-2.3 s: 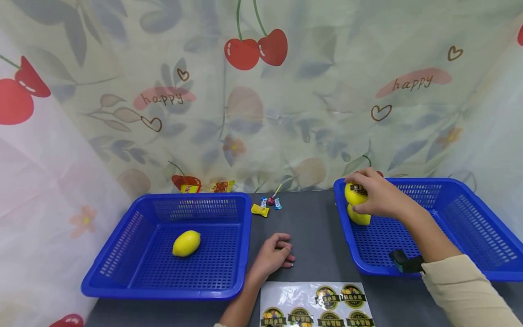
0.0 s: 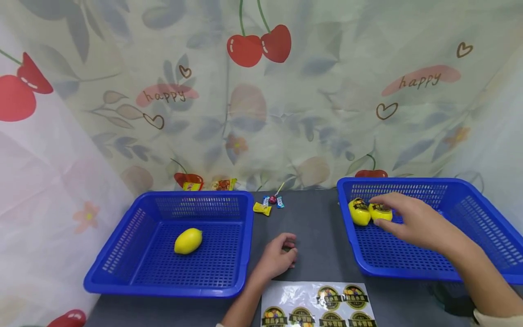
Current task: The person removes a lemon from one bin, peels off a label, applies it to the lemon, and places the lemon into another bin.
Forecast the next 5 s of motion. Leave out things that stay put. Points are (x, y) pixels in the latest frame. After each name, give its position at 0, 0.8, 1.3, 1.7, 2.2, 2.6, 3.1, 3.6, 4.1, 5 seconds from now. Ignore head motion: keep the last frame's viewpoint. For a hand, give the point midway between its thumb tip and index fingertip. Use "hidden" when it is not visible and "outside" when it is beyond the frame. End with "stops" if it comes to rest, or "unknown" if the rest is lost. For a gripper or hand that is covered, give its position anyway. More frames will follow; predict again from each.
yellow lemon: (188, 241) (188, 241) (188, 241) (191, 243) (193, 256) (197, 246) (215, 234) (266, 244) (301, 249) (296, 251)
left hand: (296, 242) (297, 240) (205, 238) (199, 240) (204, 251) (212, 237) (225, 230) (275, 238) (305, 246) (299, 246)
right hand: (367, 214) (346, 314) (348, 313) (347, 312) stops

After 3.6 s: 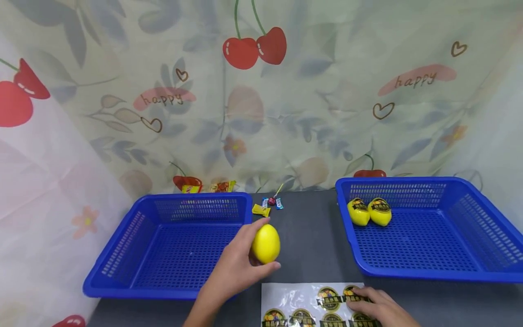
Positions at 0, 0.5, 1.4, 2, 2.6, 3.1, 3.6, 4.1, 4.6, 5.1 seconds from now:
yellow lemon: (266, 244) (301, 250) (296, 252) stops
round black and gold sticker: (328, 299) (328, 299) (328, 299) (328, 299) (328, 299) (328, 299) (330, 298) (331, 299) (326, 276) (289, 238)
left hand: (275, 239) (305, 246) (299, 246) (332, 289) (331, 296) (330, 295) (328, 293) (329, 290) (328, 267) (296, 227)
right hand: (346, 310) (345, 308) (345, 310) (345, 311) (346, 311) (347, 311) (347, 312) (347, 311) (346, 309) (338, 294)

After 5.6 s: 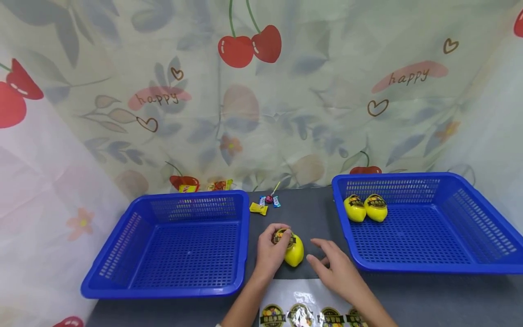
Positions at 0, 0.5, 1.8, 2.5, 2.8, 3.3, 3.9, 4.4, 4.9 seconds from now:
round black and gold sticker: (284, 239) (284, 239) (293, 241) (294, 241) (298, 243) stops
left hand: (288, 226) (288, 227) (289, 228) (288, 230) (292, 232) (294, 234) (292, 236) (293, 238) (294, 241)
right hand: (306, 246) (298, 232) (294, 234) (298, 234) stops

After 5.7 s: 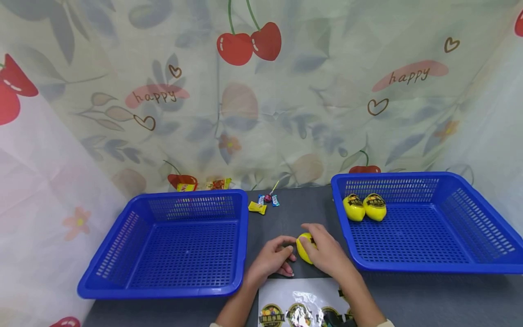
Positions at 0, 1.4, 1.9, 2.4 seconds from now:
yellow lemon: (306, 248) (355, 191) (395, 198) hidden
round black and gold sticker: (311, 241) (359, 185) hidden hidden
right hand: (301, 230) (346, 192) (389, 197) unknown

